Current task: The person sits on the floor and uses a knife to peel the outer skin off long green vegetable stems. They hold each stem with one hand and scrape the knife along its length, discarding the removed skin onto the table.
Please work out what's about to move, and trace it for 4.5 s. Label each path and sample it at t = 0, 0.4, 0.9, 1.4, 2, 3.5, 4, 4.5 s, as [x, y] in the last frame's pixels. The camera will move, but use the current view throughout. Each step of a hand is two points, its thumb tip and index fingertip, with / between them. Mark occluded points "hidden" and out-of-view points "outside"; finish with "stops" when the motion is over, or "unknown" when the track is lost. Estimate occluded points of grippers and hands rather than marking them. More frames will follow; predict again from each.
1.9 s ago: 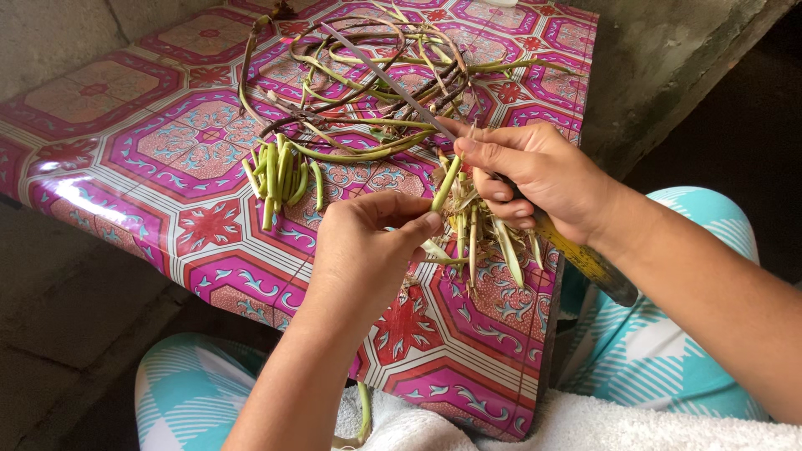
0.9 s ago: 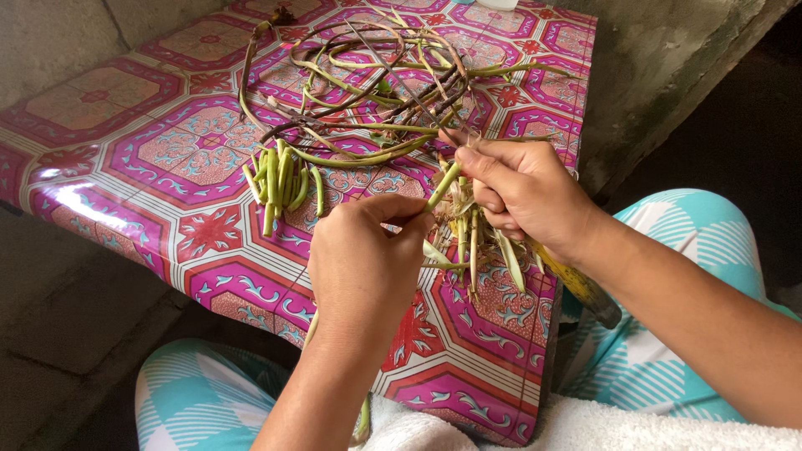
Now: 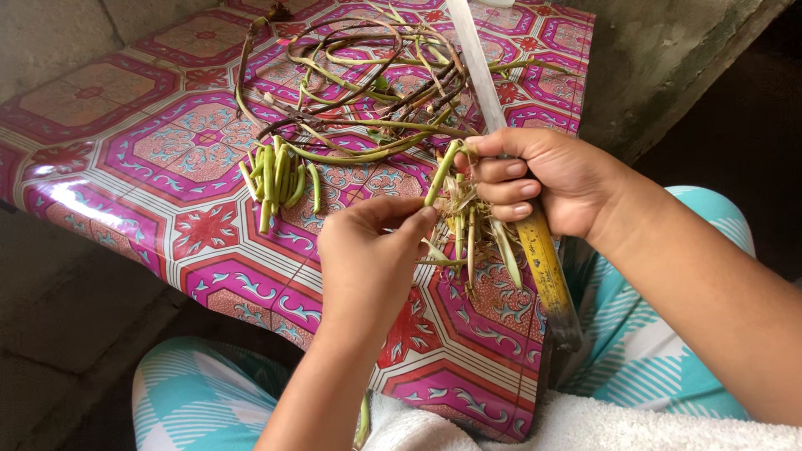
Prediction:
long knife with yellow handle: [499, 132] [481, 149] [498, 157] [492, 118] [508, 139] [521, 121] [522, 139] [535, 116]
long green vegetable stem: [429, 203] [405, 229] [383, 247] [421, 193] [404, 242] [404, 253] stops
left hand: [431, 211]/[426, 204] [412, 178]/[426, 179] [386, 174]/[403, 177] [425, 196]/[418, 195] [403, 186]/[411, 183] [414, 175]/[432, 184] [394, 175]/[403, 182] [395, 176]/[406, 177]
right hand: [477, 142]/[479, 160] [458, 163]/[473, 179] [478, 195]/[494, 209] [462, 127]/[462, 158] [477, 171]/[483, 178] [469, 134]/[473, 135] [472, 169]/[464, 171] [483, 141]/[489, 137]

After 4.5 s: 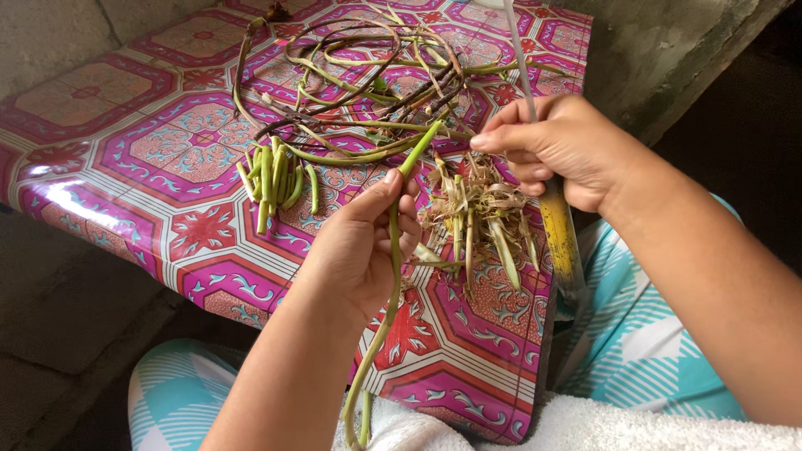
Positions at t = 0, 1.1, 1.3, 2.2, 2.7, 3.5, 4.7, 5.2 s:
long knife with yellow handle: [533, 116] [523, 113] [517, 116] [537, 128] [503, 132] [482, 108] [458, 138] [474, 121]
long green vegetable stem: [396, 257] [414, 257] [409, 258] [386, 244] [382, 189] [397, 173] [399, 175] [421, 176]
left hand: [392, 176]/[403, 178] [414, 181]/[431, 184] [409, 180]/[421, 182] [370, 181]/[379, 171] [374, 192]/[375, 201] [393, 182]/[413, 205] [394, 182]/[411, 205] [416, 181]/[436, 213]
right hand: [481, 141]/[487, 138] [470, 131]/[475, 128] [470, 135]/[475, 132] [478, 156]/[484, 160] [505, 117]/[489, 124] [432, 119]/[460, 121] [448, 152]/[472, 192] [443, 133]/[483, 163]

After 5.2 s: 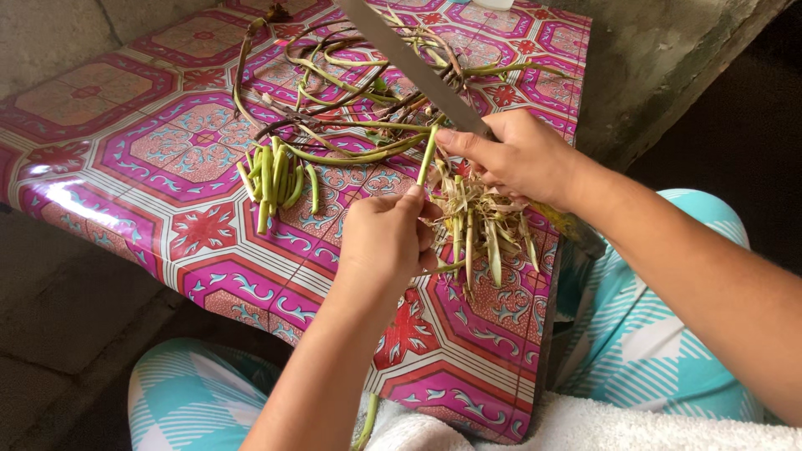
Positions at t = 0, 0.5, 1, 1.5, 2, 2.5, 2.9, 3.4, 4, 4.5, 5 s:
long knife with yellow handle: [474, 125] [463, 124] [470, 133] [462, 130] [454, 171] [485, 125] [474, 119] [469, 118] [458, 127] [471, 139] [462, 135]
left hand: [417, 183]/[437, 216] [406, 187]/[402, 215] [409, 181]/[408, 213] [407, 182]/[407, 213] [404, 185]/[422, 215] [416, 184]/[433, 215] [418, 177]/[425, 206] [412, 174]/[410, 206] [417, 186]/[422, 211] stops
right hand: [444, 137]/[482, 167] [447, 138]/[489, 174] [441, 155]/[479, 180] [444, 137]/[487, 176] [460, 185]/[490, 225] [482, 129]/[480, 152] [456, 128]/[482, 143] [451, 126]/[479, 146] [450, 138]/[478, 171] [443, 152]/[483, 171] [446, 144]/[474, 164]

